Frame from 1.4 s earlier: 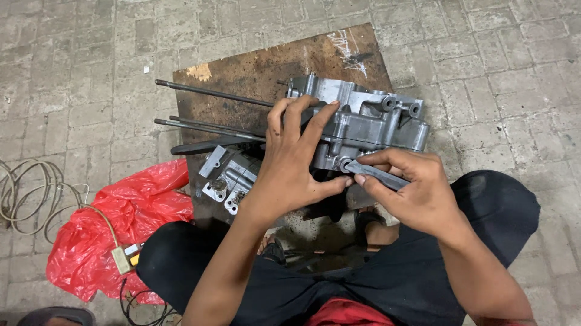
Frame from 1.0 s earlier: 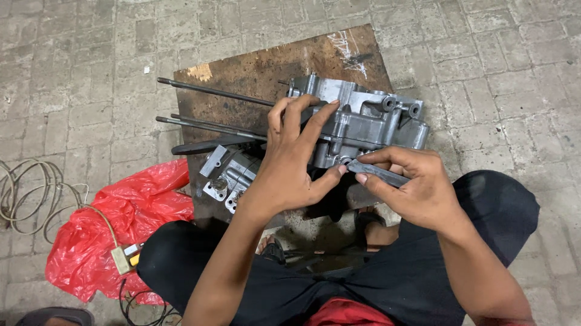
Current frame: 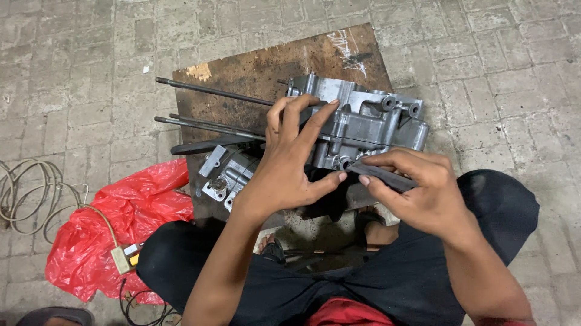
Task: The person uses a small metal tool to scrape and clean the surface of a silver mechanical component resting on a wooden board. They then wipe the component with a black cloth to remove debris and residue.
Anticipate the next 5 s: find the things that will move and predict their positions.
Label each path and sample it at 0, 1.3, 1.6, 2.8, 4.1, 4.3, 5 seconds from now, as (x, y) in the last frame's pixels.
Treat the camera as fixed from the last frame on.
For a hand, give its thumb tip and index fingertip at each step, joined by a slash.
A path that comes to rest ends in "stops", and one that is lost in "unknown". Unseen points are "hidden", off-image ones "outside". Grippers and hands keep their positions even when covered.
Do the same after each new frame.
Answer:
flat metal scraper blade: (381, 176) (371, 175) (368, 175) (356, 175) (375, 167) (380, 175) (380, 156)
left hand: (341, 176)/(335, 106) (343, 172)/(334, 103) (344, 170)/(334, 101) (346, 164)/(328, 101) (351, 167)/(338, 103) (350, 167)/(338, 104) (347, 171)/(339, 106)
right hand: (368, 182)/(366, 162) (357, 179)/(359, 163) (355, 178)/(360, 160) (355, 178)/(358, 158) (375, 173)/(373, 164) (376, 183)/(368, 174) (384, 162)/(371, 152)

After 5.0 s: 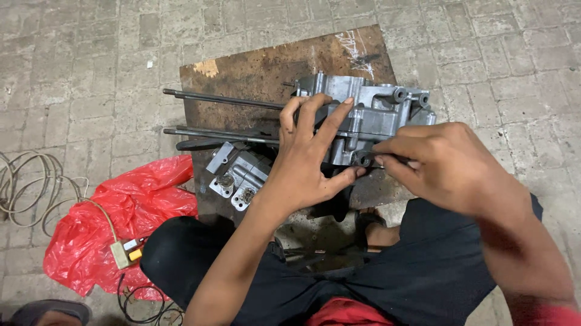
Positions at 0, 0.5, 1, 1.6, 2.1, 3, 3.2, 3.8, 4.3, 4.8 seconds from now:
flat metal scraper blade: (390, 157) (389, 152) (390, 149) (400, 150) (393, 156) (388, 155) (388, 155) (400, 144) (393, 160) (383, 168)
right hand: (395, 163)/(381, 153) (391, 161)/(373, 150) (386, 162)/(374, 150) (391, 160)/(384, 147) (390, 160)/(383, 150) (380, 159)/(382, 147) (379, 158)/(383, 148) (385, 152)/(388, 141) (392, 165)/(385, 157) (394, 175)/(384, 166)

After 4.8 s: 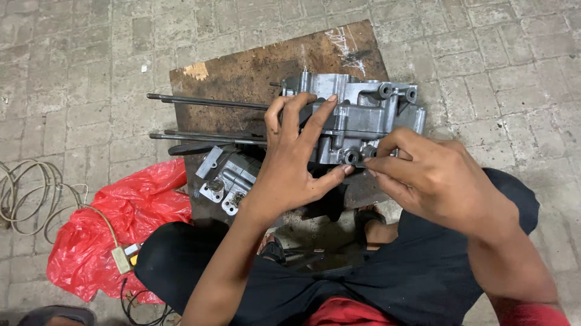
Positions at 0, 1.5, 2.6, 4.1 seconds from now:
silver engine crankcase with long studs: (355, 118) (355, 121) (356, 134) (345, 116)
flat metal scraper blade: (370, 167) (378, 171) (407, 138) (392, 155)
left hand: (349, 168)/(335, 103) (346, 172)/(336, 104) (346, 180)/(337, 114) (327, 164)/(324, 98)
right hand: (382, 173)/(371, 164) (371, 183)/(359, 168) (412, 146)/(406, 130) (383, 166)/(381, 154)

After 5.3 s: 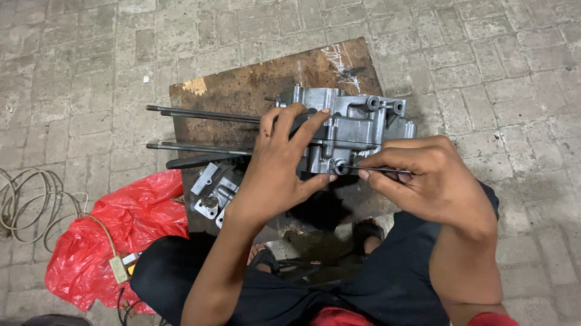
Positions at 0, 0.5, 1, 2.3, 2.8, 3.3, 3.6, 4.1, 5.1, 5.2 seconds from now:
flat metal scraper blade: (378, 168) (375, 161) (378, 161) (378, 174) (369, 186) (377, 187) (374, 187) stops
left hand: (328, 179)/(326, 113) (336, 187)/(326, 114) (340, 178)/(327, 113) (334, 180)/(326, 113) (334, 180)/(326, 113) (337, 175)/(327, 113) (335, 168)/(325, 114) (344, 172)/(324, 117) stops
right hand: (369, 179)/(360, 169) (368, 167)/(366, 172) (372, 167)/(368, 164) (367, 182)/(363, 174) (373, 196)/(366, 182) (368, 195)/(368, 179) (367, 195)/(368, 181) (367, 195)/(369, 184) (371, 201)/(369, 179) (373, 201)/(369, 180)

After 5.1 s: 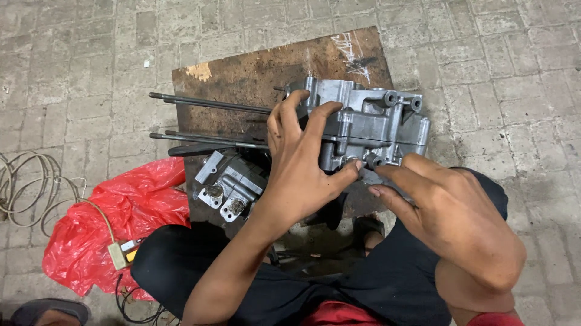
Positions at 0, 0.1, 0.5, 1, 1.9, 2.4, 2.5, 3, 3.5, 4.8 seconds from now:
flat metal scraper blade: (385, 184) (384, 183) (384, 182) (384, 182) (392, 185) (392, 181) (389, 181) (380, 182) (379, 180) (370, 169)
left hand: (357, 166)/(338, 107) (356, 167)/(338, 107) (356, 167)/(338, 106) (344, 153)/(337, 107) (347, 155)/(338, 104) (343, 160)/(338, 104) stops
right hand: (383, 196)/(381, 174) (384, 196)/(381, 175) (383, 194)/(378, 174) (384, 199)/(384, 179) (393, 200)/(384, 177) (387, 194)/(382, 170) (385, 191)/(380, 170) (378, 192)/(381, 173) (381, 189)/(381, 171) (383, 180)/(386, 160)

